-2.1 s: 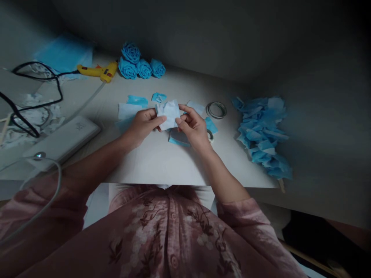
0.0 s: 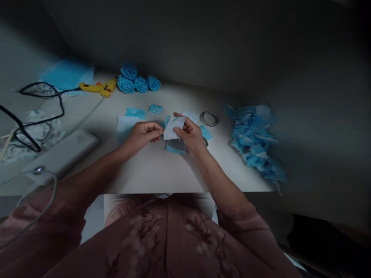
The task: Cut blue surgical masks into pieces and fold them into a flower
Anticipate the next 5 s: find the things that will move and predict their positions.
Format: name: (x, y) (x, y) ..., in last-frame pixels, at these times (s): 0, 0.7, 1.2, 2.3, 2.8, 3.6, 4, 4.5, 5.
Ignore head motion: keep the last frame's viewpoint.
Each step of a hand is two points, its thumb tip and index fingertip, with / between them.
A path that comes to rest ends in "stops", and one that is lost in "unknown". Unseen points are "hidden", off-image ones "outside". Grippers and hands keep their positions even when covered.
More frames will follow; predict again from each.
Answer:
blue and white mask piece: (173, 128) (171, 129) (172, 130) (168, 131) (169, 138) (167, 128) (165, 124) (163, 131) (157, 122)
left hand: (164, 132)/(162, 134) (167, 127)/(159, 135) (168, 134)/(160, 137) (166, 127)/(159, 132) (171, 135)/(162, 137) (167, 132)/(164, 131) (165, 127)/(160, 129) (164, 127)/(164, 120) (158, 118)/(157, 119)
right hand: (172, 127)/(173, 114) (169, 131)/(168, 117) (169, 130)/(170, 115) (169, 129)/(176, 108) (170, 132)/(170, 110) (176, 123)/(187, 101) (171, 129)/(171, 111) (167, 134)/(168, 113) (173, 133)/(170, 115)

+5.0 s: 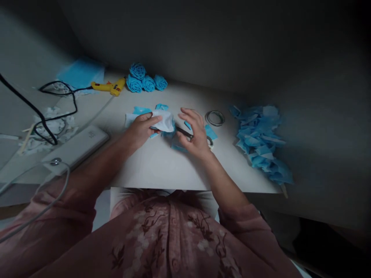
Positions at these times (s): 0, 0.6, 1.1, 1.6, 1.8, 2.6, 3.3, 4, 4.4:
blue and white mask piece: (163, 121) (166, 123) (167, 124) (169, 127) (169, 126) (172, 122) (174, 129) (176, 135) (169, 126)
left hand: (165, 117)/(164, 118) (169, 122)/(167, 122) (170, 128)/(168, 121) (172, 132)/(172, 122) (172, 131)/(171, 122) (173, 130)/(170, 109) (171, 127)/(170, 109) (174, 135)/(168, 140) (169, 127)/(167, 129)
right hand: (179, 132)/(177, 115) (175, 131)/(173, 130) (178, 130)/(176, 130) (174, 135)/(173, 134) (175, 132)/(175, 132) (177, 127)/(180, 109) (171, 135)/(171, 114) (177, 127)/(175, 124) (186, 125)/(180, 111)

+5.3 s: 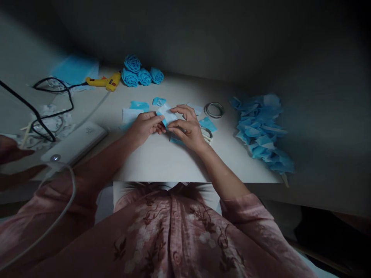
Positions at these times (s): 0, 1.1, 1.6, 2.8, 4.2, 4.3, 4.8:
blue and white mask piece: (168, 116) (167, 116) (167, 115) (172, 115) (173, 124) (174, 124) (172, 128)
left hand: (167, 118)/(162, 122) (171, 119)/(163, 124) (169, 120)/(164, 122) (169, 116)/(165, 103) (171, 123)/(167, 130) stops
right hand: (168, 129)/(167, 129) (168, 130)/(166, 129) (169, 127)/(167, 128) (173, 120)/(173, 107) (176, 117)/(174, 107) (173, 120)/(173, 112) (176, 122)/(173, 122)

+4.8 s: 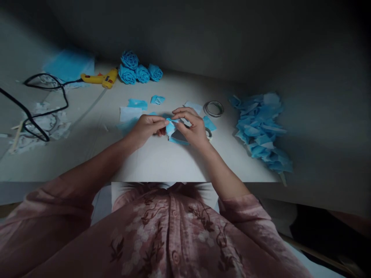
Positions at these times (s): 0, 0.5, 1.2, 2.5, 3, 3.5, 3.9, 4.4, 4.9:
blue and white mask piece: (170, 127) (169, 128) (171, 123) (172, 124) (170, 123) (166, 118) (166, 118) (167, 118) (175, 136)
thin white tape roll: (213, 109) (213, 109) (213, 109) (213, 109) (213, 109) (213, 109) (213, 109) (213, 107) (182, 124)
left hand: (171, 123)/(166, 131) (170, 122)/(166, 127) (170, 118)/(167, 124) (170, 118)/(167, 123) (170, 120)/(163, 126) (162, 114)/(160, 120) (162, 114)/(160, 120) (165, 116)/(160, 121) (173, 134)/(169, 136)
right hand: (175, 121)/(171, 121) (173, 123)/(168, 123) (168, 121)/(175, 126) (169, 125)/(175, 127) (175, 116)/(178, 122) (223, 87)/(216, 86) (235, 101)/(231, 97) (214, 112)/(211, 112) (191, 126)/(188, 129)

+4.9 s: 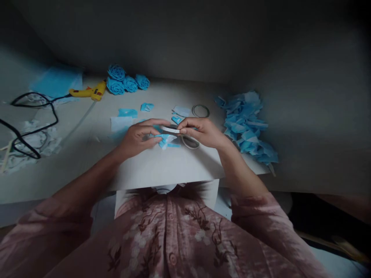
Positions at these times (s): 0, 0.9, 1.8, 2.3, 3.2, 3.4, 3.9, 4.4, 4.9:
blue and white mask piece: (165, 141) (165, 136) (147, 124) (149, 122) (163, 135) (163, 135) (160, 130) (158, 131) (157, 128)
thin white tape roll: (170, 129) (164, 122) (153, 109) (153, 108) (163, 119) (163, 119) (160, 122) (165, 119) (180, 118)
white-handled scissors: (184, 137) (184, 137) (183, 134) (202, 130) (180, 127) (181, 127) (202, 122) (201, 148) (201, 147)
left hand: (163, 138)/(160, 141) (161, 135)/(160, 138) (146, 118)/(142, 126) (148, 119)/(143, 126) (159, 132)/(158, 136) (160, 132)/(158, 137) (158, 129)/(153, 135) (155, 128)/(150, 134) (154, 124)/(149, 131)
right hand: (178, 130)/(177, 133) (181, 125)/(179, 128) (191, 140)/(185, 131) (191, 141)/(194, 119) (172, 136)/(179, 119) (173, 135)/(179, 120) (190, 129)/(193, 118) (201, 147)/(198, 138) (190, 121)/(185, 125)

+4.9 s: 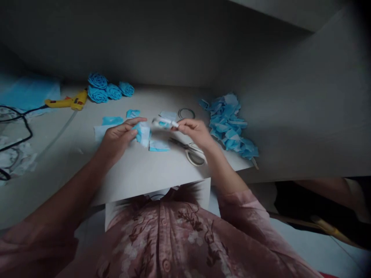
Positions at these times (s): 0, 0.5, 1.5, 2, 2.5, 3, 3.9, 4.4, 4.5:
thin white tape roll: (165, 123) (183, 115) stops
left hand: (140, 130)/(135, 138) (140, 128)/(136, 135) (135, 119)/(142, 133) (144, 129)/(141, 139) (141, 124)/(142, 137) (143, 130)/(139, 136) (144, 129)/(141, 135) (146, 132)/(142, 136) (146, 132)/(142, 137)
right hand: (175, 124)/(171, 128) (162, 124)/(160, 114) (145, 134)/(145, 117) (143, 135)/(143, 119) (144, 134)/(144, 120) (155, 135)/(144, 122) (143, 132)/(147, 127) (144, 132)/(143, 119) (144, 132)/(142, 120)

